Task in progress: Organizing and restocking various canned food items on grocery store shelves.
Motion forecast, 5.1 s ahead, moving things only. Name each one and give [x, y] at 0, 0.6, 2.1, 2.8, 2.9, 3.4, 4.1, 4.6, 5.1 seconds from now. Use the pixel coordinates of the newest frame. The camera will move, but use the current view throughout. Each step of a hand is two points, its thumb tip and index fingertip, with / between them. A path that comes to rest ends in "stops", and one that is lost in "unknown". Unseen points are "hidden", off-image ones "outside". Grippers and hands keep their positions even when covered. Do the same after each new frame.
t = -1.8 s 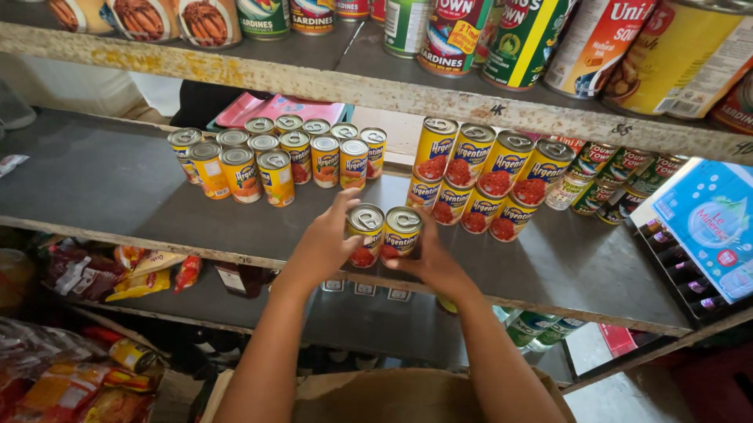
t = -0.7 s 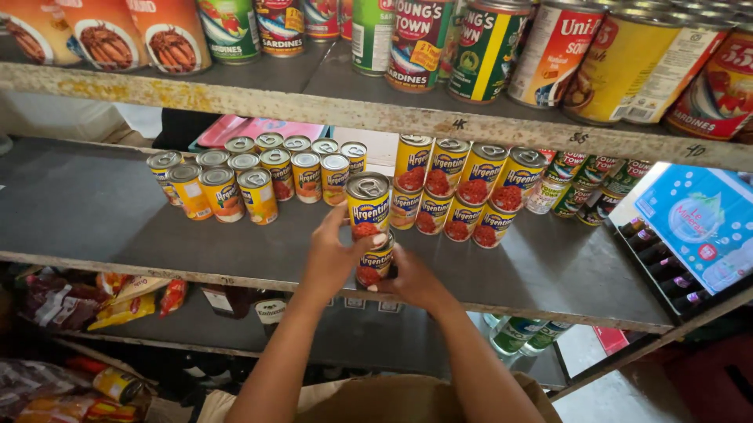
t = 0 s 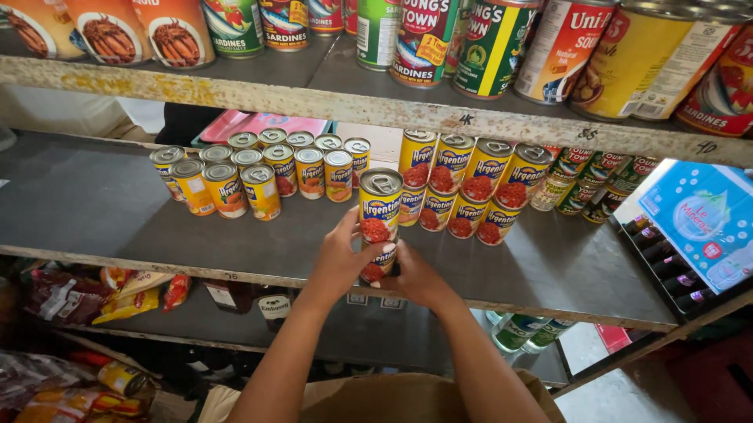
yellow Argentina corned beef can: [380, 206] [381, 209] [381, 210] [438, 211] [447, 209] [402, 209] [396, 204] stops
yellow Argentina corned beef can: [378, 261] [378, 264] [379, 265] [375, 239] [385, 243] [385, 259] stops
left hand: [387, 244]/[370, 205] [387, 248]/[376, 221] [390, 248]/[370, 218] [375, 260]/[355, 238] [385, 269]/[364, 244] [396, 269]/[376, 230] [377, 250]/[371, 215] [377, 249]/[376, 217] [373, 241]/[371, 219]
right hand: [375, 285]/[381, 248] [375, 286]/[379, 249] [373, 286]/[374, 244] [411, 232]/[435, 211] [423, 226]/[443, 212] [399, 241]/[416, 207] [389, 243]/[390, 216] stops

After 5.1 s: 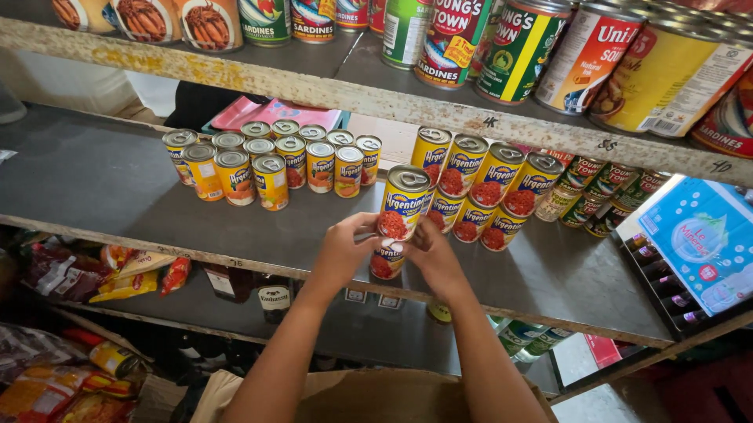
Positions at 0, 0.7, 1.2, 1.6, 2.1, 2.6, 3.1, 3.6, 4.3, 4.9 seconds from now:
yellow Argentina corned beef can: [402, 203] [395, 190] [395, 160] [396, 154] stops
yellow Argentina corned beef can: [388, 256] [389, 238] [387, 211] [389, 200] [383, 197] stops
yellow Argentina can with orange meat loaf picture: [237, 177] [237, 177] [237, 177] [237, 177] [237, 177] [237, 177] [231, 187] [301, 222] [387, 251] [381, 252]
yellow Argentina corned beef can: [271, 181] [271, 181] [271, 181] [271, 181] [271, 181] [271, 181] [270, 195] [339, 232] [419, 258] [417, 255]
left hand: [383, 239]/[382, 217] [395, 227]/[383, 202] [396, 196]/[381, 175] [396, 187]/[381, 165] [363, 181]/[344, 157] [234, 184]/[224, 148] [231, 192]/[204, 172] [294, 219]/[279, 191] [391, 265]/[384, 221] [388, 287]/[379, 223]
right hand: [396, 244]/[400, 216] [380, 254]/[401, 220] [379, 241]/[398, 222] [377, 245]/[391, 212] [376, 244]/[392, 212] [302, 211]/[297, 171] [253, 208]/[256, 187] [318, 228]/[334, 196] [420, 269]/[435, 219] [407, 280]/[437, 221]

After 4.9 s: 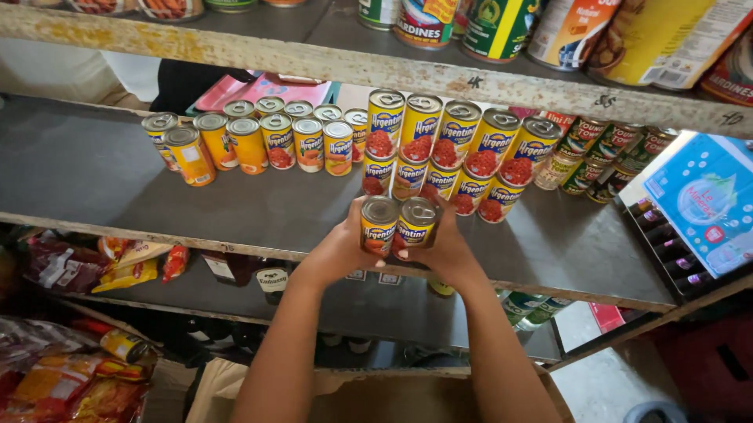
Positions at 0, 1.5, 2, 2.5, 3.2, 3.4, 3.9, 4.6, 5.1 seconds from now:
yellow Argentina can with orange meat loaf picture: [378, 227] [358, 164] [403, 182] [415, 181] stops
yellow Argentina corned beef can: [414, 228] [405, 226] [402, 236] stops
left hand: [385, 260]/[372, 196] [374, 197]/[361, 166] [409, 213]/[391, 176] [417, 217]/[401, 181] [408, 218]/[396, 178] [411, 218]/[395, 180] [406, 220]/[396, 181] [412, 222]/[405, 192] [417, 224]/[398, 193]
right hand: [403, 252]/[432, 191] [399, 257]/[405, 227] stops

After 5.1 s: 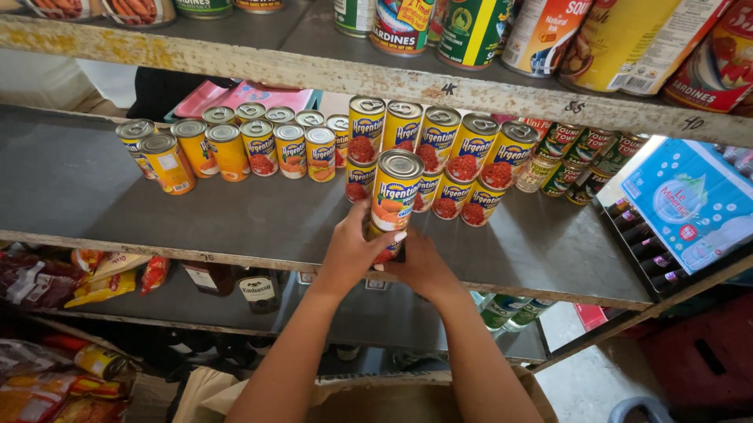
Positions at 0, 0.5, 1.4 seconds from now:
left hand: [399, 233]/[380, 202] [403, 231]/[385, 204] [368, 214]/[369, 197]
right hand: [378, 267]/[388, 235] [378, 267]/[393, 233] [389, 230]/[400, 201]

